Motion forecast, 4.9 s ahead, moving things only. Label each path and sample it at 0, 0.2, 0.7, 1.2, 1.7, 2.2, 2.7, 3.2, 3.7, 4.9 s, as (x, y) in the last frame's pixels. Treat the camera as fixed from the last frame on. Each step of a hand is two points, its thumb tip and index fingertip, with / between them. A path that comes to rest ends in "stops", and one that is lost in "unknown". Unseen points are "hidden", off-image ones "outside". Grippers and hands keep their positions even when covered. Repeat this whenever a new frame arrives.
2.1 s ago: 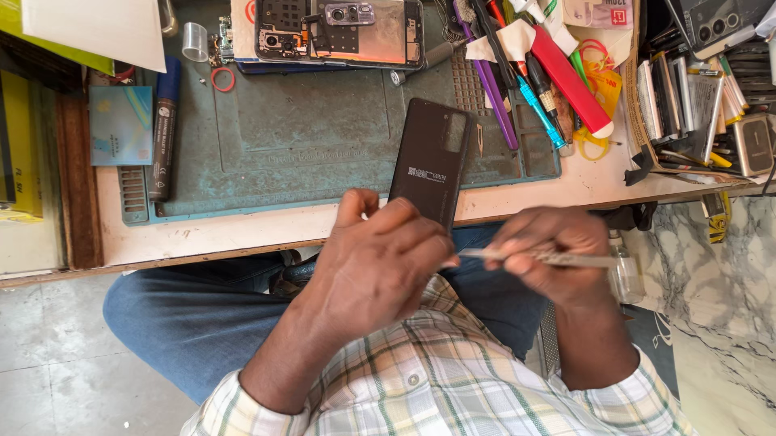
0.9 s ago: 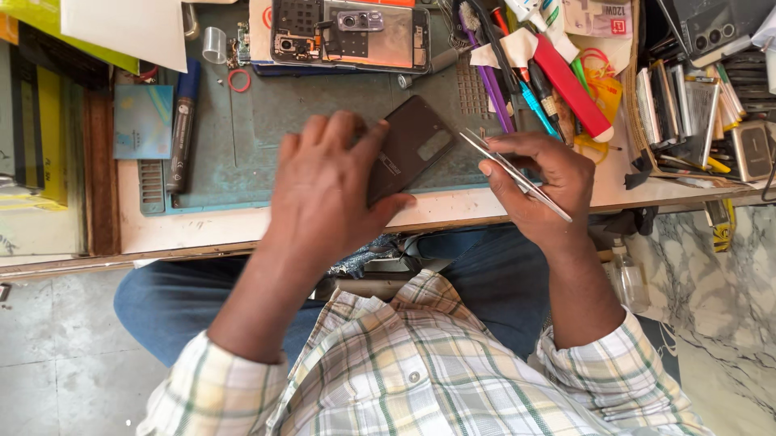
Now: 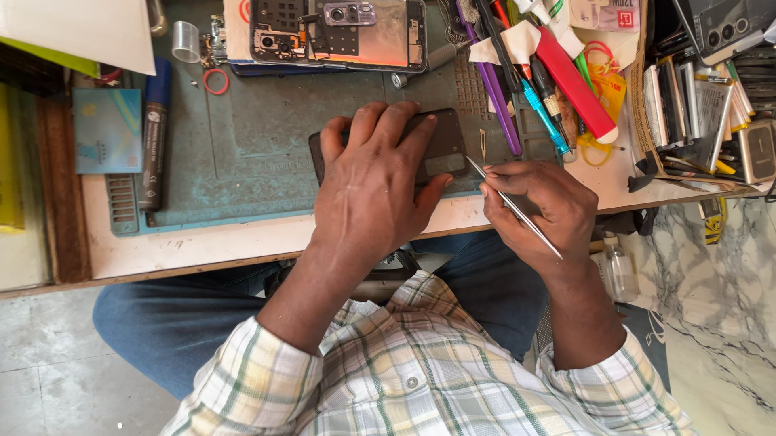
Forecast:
metal tweezers: (515, 208) (509, 210) (498, 203) (504, 208) (497, 199) (514, 201) (497, 195) (512, 198) (561, 208) (505, 200)
left hand: (443, 181)/(426, 118) (444, 183)/(424, 120) (442, 185)/(431, 131) (443, 186)/(429, 133) (444, 187)/(435, 135) (442, 189)/(430, 137) (442, 186)/(430, 132) (443, 184)/(431, 133) (465, 208)/(453, 208) (443, 185)/(431, 150)
right hand: (484, 184)/(494, 178) (482, 184)/(491, 182) (474, 180)/(484, 174) (477, 182)/(488, 179) (473, 171)/(483, 166) (481, 170)/(495, 165) (471, 167)/(483, 164) (481, 170)/(489, 161) (538, 210)/(526, 197) (480, 176)/(489, 172)

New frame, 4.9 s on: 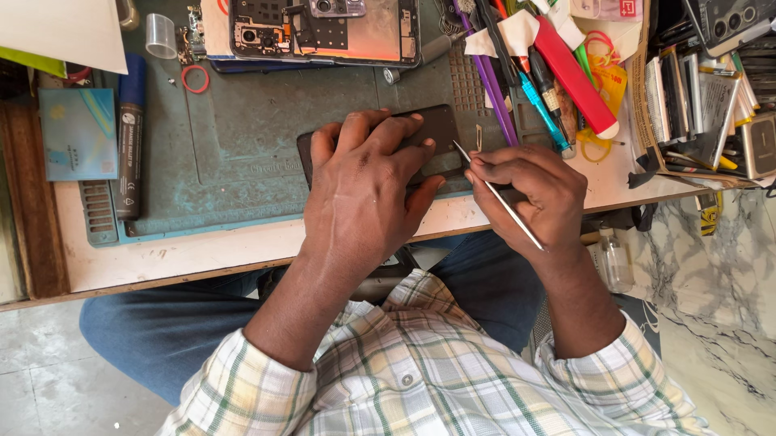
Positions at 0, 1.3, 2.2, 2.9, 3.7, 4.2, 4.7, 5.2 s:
metal tweezers: (500, 197) (499, 190) (502, 192) (512, 190) (536, 204) (506, 214) (499, 208) (519, 200)
right hand: (473, 173)/(482, 169) (474, 161)/(483, 154) (472, 164)/(484, 158) (475, 167)/(486, 159) (495, 181)/(506, 176) (477, 184)/(494, 184) (472, 177)/(483, 175) (482, 173)/(491, 163)

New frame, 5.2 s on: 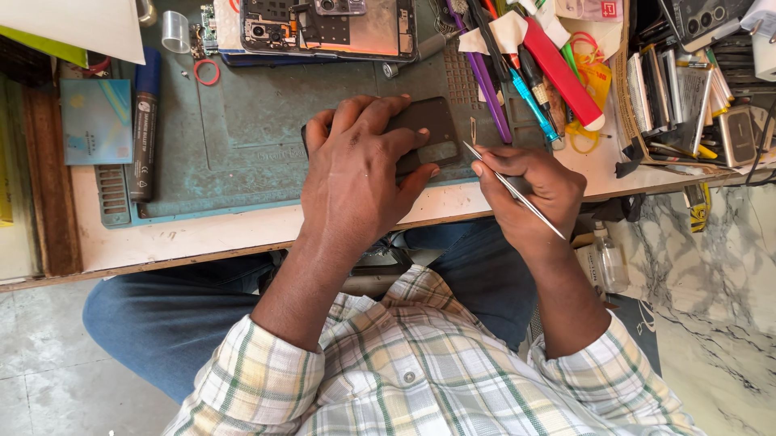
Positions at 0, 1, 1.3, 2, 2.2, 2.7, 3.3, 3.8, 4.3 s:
metal tweezers: (514, 191) (554, 202) (589, 183) (527, 182) (520, 186) (505, 183) (501, 183) (505, 182) (515, 185)
left hand: (428, 174)/(417, 140) (493, 224)/(468, 218) (497, 229)/(462, 228) (435, 166)/(422, 131) stops
right hand: (478, 166)/(487, 156) (551, 205)/(522, 205) (645, 166)/(577, 184) (494, 169)/(499, 155) (490, 169)/(497, 159) (483, 163)/(490, 157) (480, 164)/(487, 157) (479, 162)/(486, 153) (487, 166)/(496, 157)

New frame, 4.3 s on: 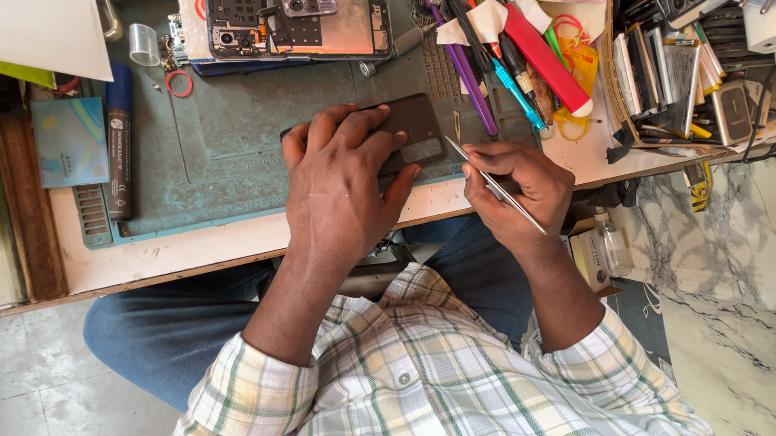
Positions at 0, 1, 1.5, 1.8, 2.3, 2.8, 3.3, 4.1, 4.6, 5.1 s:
metal tweezers: (496, 185) (502, 193) (548, 171) (544, 172) (584, 202) (513, 235) (547, 223) (499, 261) (550, 206) (524, 230)
folded bundle of banknotes: hidden hidden hidden outside (258, 194) (435, 238) (482, 205) hidden hidden hidden
wooden drawer: hidden hidden hidden (314, 290) (314, 290) (314, 290) (335, 246) (356, 275) (375, 262) (375, 262)
left hand: (410, 173)/(394, 139) (409, 171)/(395, 137) (381, 205)/(357, 203) outside (288, 195)/(276, 166) (441, 260)/(430, 161) (359, 242)/(362, 257) (376, 280)/(365, 265) (397, 285)/(368, 266) (456, 271)/(420, 272)
right hand: (466, 168)/(474, 158) (467, 181)/(477, 171) (544, 168)/(529, 162) (535, 164)/(522, 162) (602, 172)/(541, 183) (444, 236)/(446, 219) (480, 199)/(494, 193) (435, 264)/(455, 214) (638, 193)/(522, 200) (617, 197)/(511, 231)

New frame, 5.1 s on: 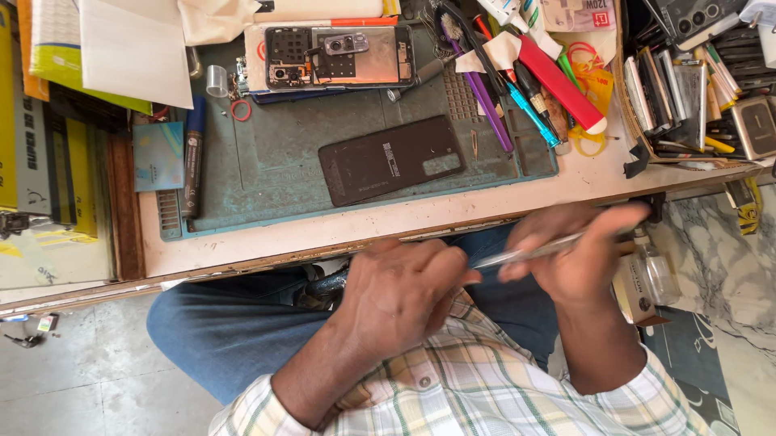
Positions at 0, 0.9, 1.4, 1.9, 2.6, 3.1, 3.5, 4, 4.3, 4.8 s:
metal tweezers: (548, 248) (598, 195) (596, 206) (597, 199) (562, 191) (540, 205) (533, 204) (531, 209) (527, 208) (524, 212)
right hand: (641, 218)/(536, 250) (645, 180)/(568, 177) (646, 193)/(561, 187) (652, 187)/(563, 183) (527, 182)/(536, 166) (504, 189)/(514, 181) (501, 189)/(513, 181) (499, 190)/(511, 185) stops

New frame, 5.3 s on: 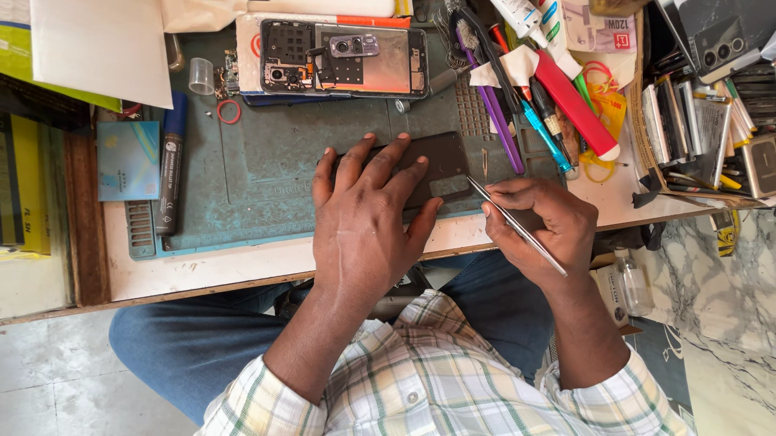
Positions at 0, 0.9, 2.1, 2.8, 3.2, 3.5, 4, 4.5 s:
metal tweezers: (517, 226) (530, 278) (507, 211) (504, 202) (523, 195) (531, 297) (562, 233) (511, 248)
left hand: (432, 204)/(416, 163) (455, 257)/(460, 225) (433, 231)/(415, 179) (424, 227)/(412, 182) (424, 232)/(414, 183) (449, 297)/(453, 273) (351, 255)/(326, 253) (364, 219)/(343, 151)
right hand: (486, 207)/(497, 197) (498, 263)/(504, 248) (481, 193)/(489, 184) (477, 181)/(486, 176) (495, 180)/(506, 167) (493, 293)/(497, 276) (529, 224)/(538, 213) (481, 241)/(487, 223)

